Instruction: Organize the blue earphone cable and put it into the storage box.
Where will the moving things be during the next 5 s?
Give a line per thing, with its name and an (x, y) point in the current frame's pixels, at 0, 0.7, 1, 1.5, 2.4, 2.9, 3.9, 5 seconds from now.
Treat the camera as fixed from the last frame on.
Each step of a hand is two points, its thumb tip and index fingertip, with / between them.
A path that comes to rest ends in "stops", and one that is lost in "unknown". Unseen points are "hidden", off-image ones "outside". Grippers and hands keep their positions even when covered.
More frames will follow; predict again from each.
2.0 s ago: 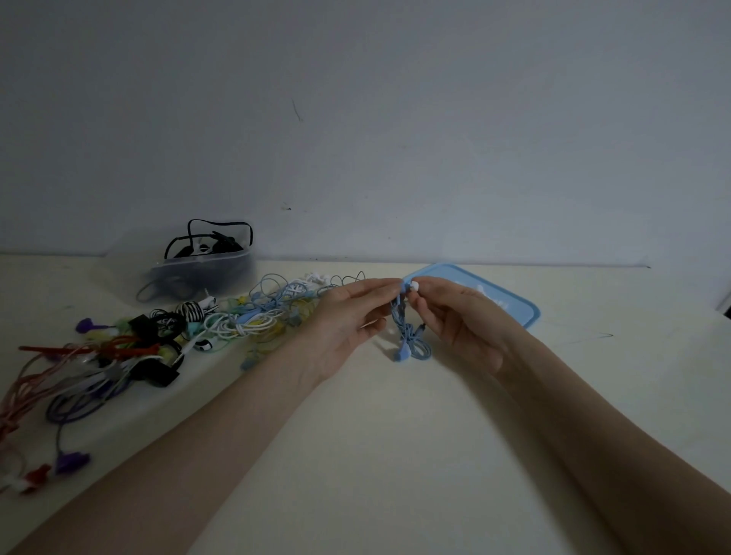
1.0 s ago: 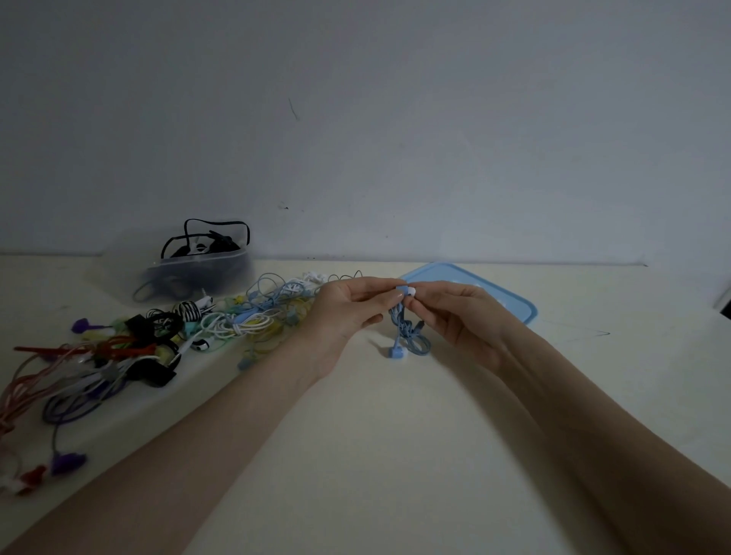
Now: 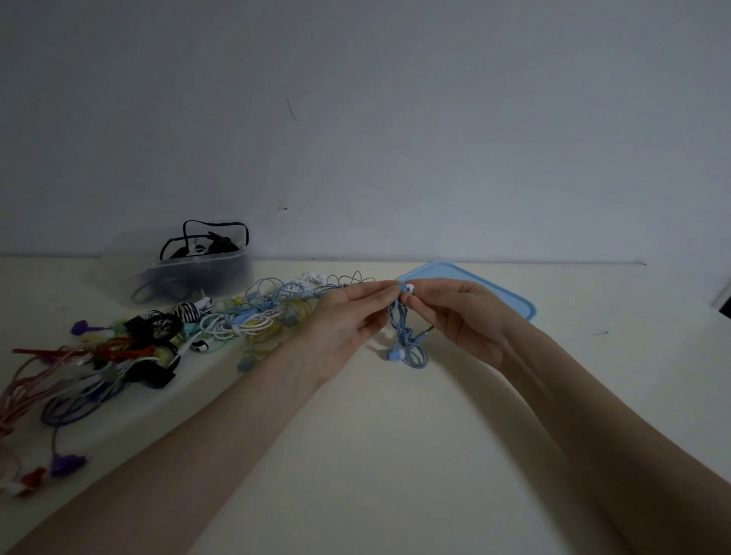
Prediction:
right hand: (414, 294)/(399, 291) (417, 302)/(403, 297) (413, 296)/(401, 291) (415, 296)/(408, 285) (414, 298)/(406, 294) (415, 296)/(406, 292) (419, 301)/(411, 302) (416, 293)/(405, 293)

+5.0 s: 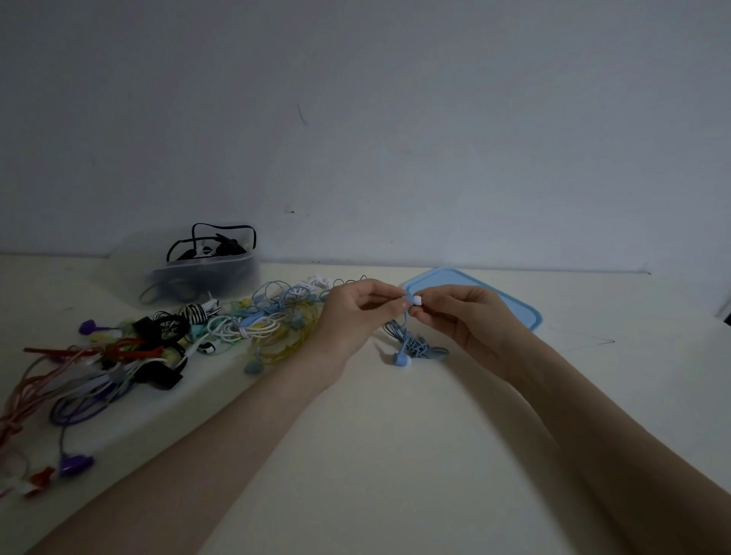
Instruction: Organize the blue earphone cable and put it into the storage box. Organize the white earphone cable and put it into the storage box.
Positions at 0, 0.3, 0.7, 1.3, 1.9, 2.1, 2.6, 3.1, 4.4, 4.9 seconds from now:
light blue bundled earphones: (411, 341) (411, 341) (412, 341) (412, 344) (412, 344) (411, 344) (411, 343) (411, 341) (199, 227) hidden
left hand: (407, 303)/(409, 297) (405, 301)/(407, 296) (409, 304)/(412, 297) (410, 309)/(413, 301) (407, 306)/(411, 300) (404, 308)/(410, 300) (403, 304)/(411, 297) (397, 300)/(403, 296) (202, 230)/(203, 220) (202, 229)/(212, 219)
right hand: (423, 298)/(412, 299) (422, 301)/(409, 298) (424, 307)/(411, 304) (422, 311)/(411, 309) (423, 309)/(416, 307) (422, 309)/(414, 307) (420, 305)/(409, 303) (419, 294)/(410, 294) (212, 229)/(229, 224) (240, 233)/(241, 247)

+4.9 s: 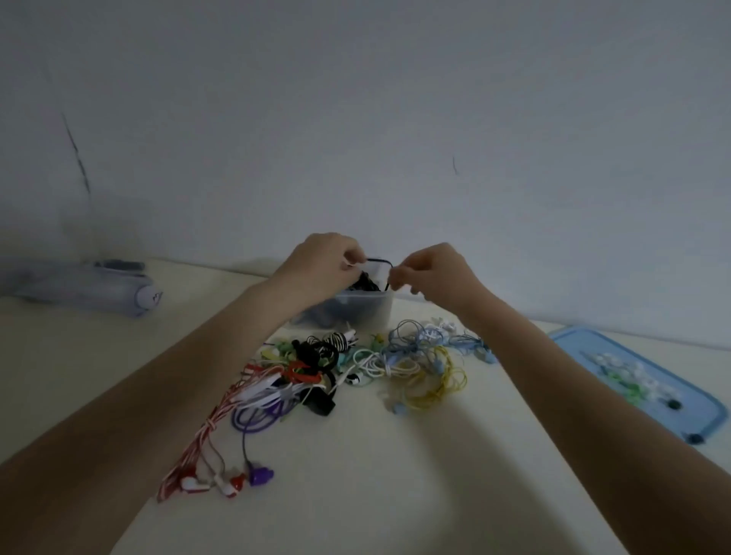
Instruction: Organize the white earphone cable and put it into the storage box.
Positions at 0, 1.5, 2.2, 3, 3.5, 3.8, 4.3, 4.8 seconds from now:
white earphones with yellow tie: (383, 365) (556, 194) (601, 253) (590, 298) (600, 412) (554, 400) (606, 439) (586, 437)
left hand: (358, 265)/(365, 256) (533, 305)/(546, 299) (517, 277)/(540, 300) (549, 290)/(559, 319) (594, 382)/(607, 411) (524, 373)/(525, 389) (544, 363)/(582, 360) (580, 371)/(568, 357)
right hand: (391, 273)/(389, 285) (579, 206)/(562, 206) (619, 262)/(609, 264) (607, 303)/(608, 302) (621, 394)/(619, 403) (573, 384)/(573, 390) (650, 334)/(633, 342) (653, 382)/(642, 379)

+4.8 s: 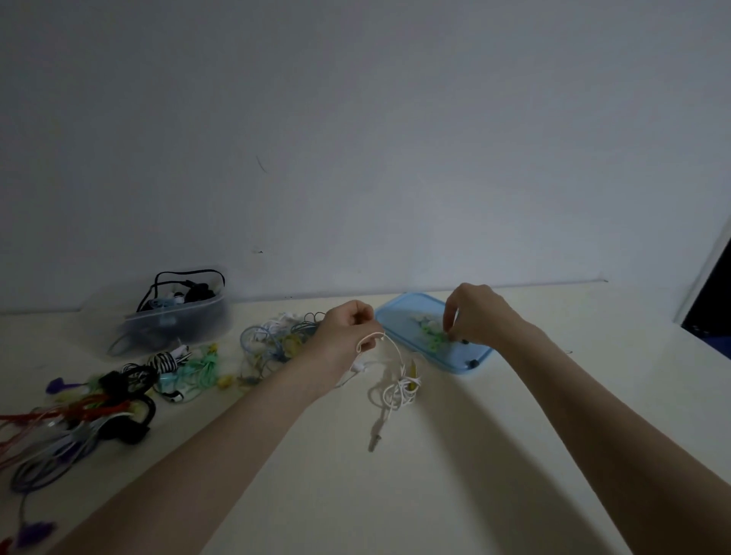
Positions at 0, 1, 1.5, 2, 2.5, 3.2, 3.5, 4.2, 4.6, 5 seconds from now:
left hand: (390, 333)/(376, 323) (368, 325)/(362, 318) (362, 326)/(354, 323) (360, 318)/(359, 317) (361, 320)/(361, 316) (364, 327)/(363, 321) (364, 327)/(366, 320) (365, 325)/(365, 319) (362, 324)/(368, 313) (366, 327)/(367, 309)
right hand: (454, 327)/(449, 326) (371, 327)/(372, 327) (370, 322)/(365, 324) (374, 319)/(367, 320) (373, 323)/(368, 324) (374, 332)/(370, 327) (376, 330)/(368, 327) (375, 327)/(366, 325) (373, 319)/(371, 315) (374, 318)/(366, 321)

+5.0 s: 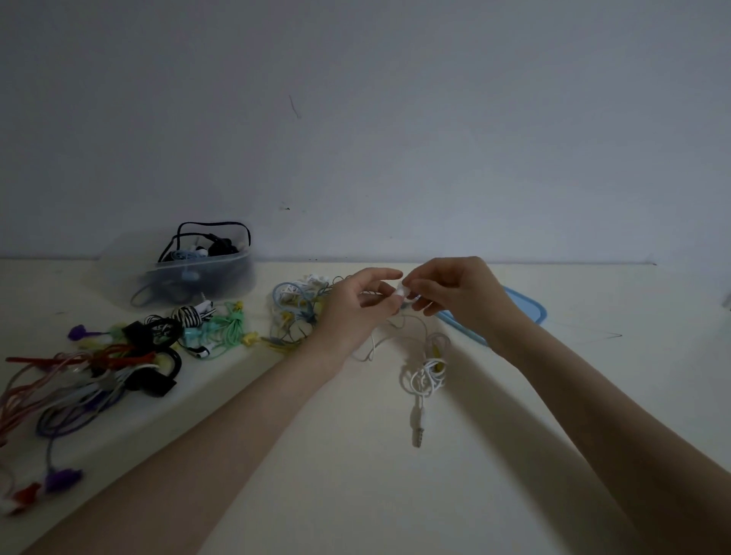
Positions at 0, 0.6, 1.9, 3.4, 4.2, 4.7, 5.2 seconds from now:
left hand: (403, 294)/(404, 274) (435, 320)/(455, 303) (391, 296)/(398, 287) (394, 285)/(396, 273) (401, 289)/(400, 280) (404, 290)/(403, 281) (407, 287)/(405, 278)
right hand: (412, 284)/(404, 287) (501, 290)/(487, 295) (481, 277)/(478, 275) (413, 284)/(405, 281) (413, 286)/(397, 283) (414, 284)/(402, 281) (414, 278)/(403, 278)

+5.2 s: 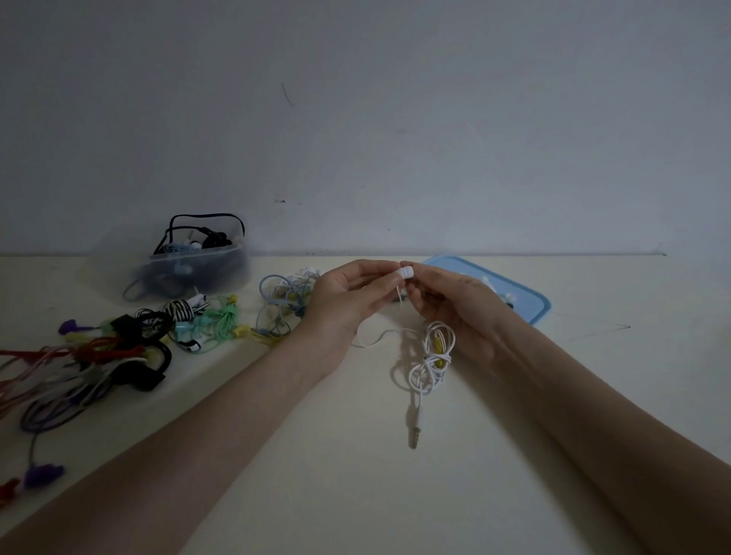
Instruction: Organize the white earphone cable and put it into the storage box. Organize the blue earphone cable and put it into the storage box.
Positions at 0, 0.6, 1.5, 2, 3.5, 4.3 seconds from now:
white earphones with yellow tie: (432, 359) (435, 359) (405, 144) (219, 56) (138, 229) hidden
blue looped earphones: (281, 294) (281, 294) (281, 294) (281, 294) (304, 330) (271, 203)
left hand: (403, 277)/(401, 268) (392, 271)/(395, 262) (400, 222)/(408, 230) (218, 130)/(230, 132) (307, 304)/(323, 293) (276, 195)/(282, 189)
right hand: (411, 268)/(399, 268) (409, 335)/(452, 330) (384, 139)/(379, 124) (266, 77)/(287, 60) (340, 258)/(336, 264) (331, 185)/(335, 174)

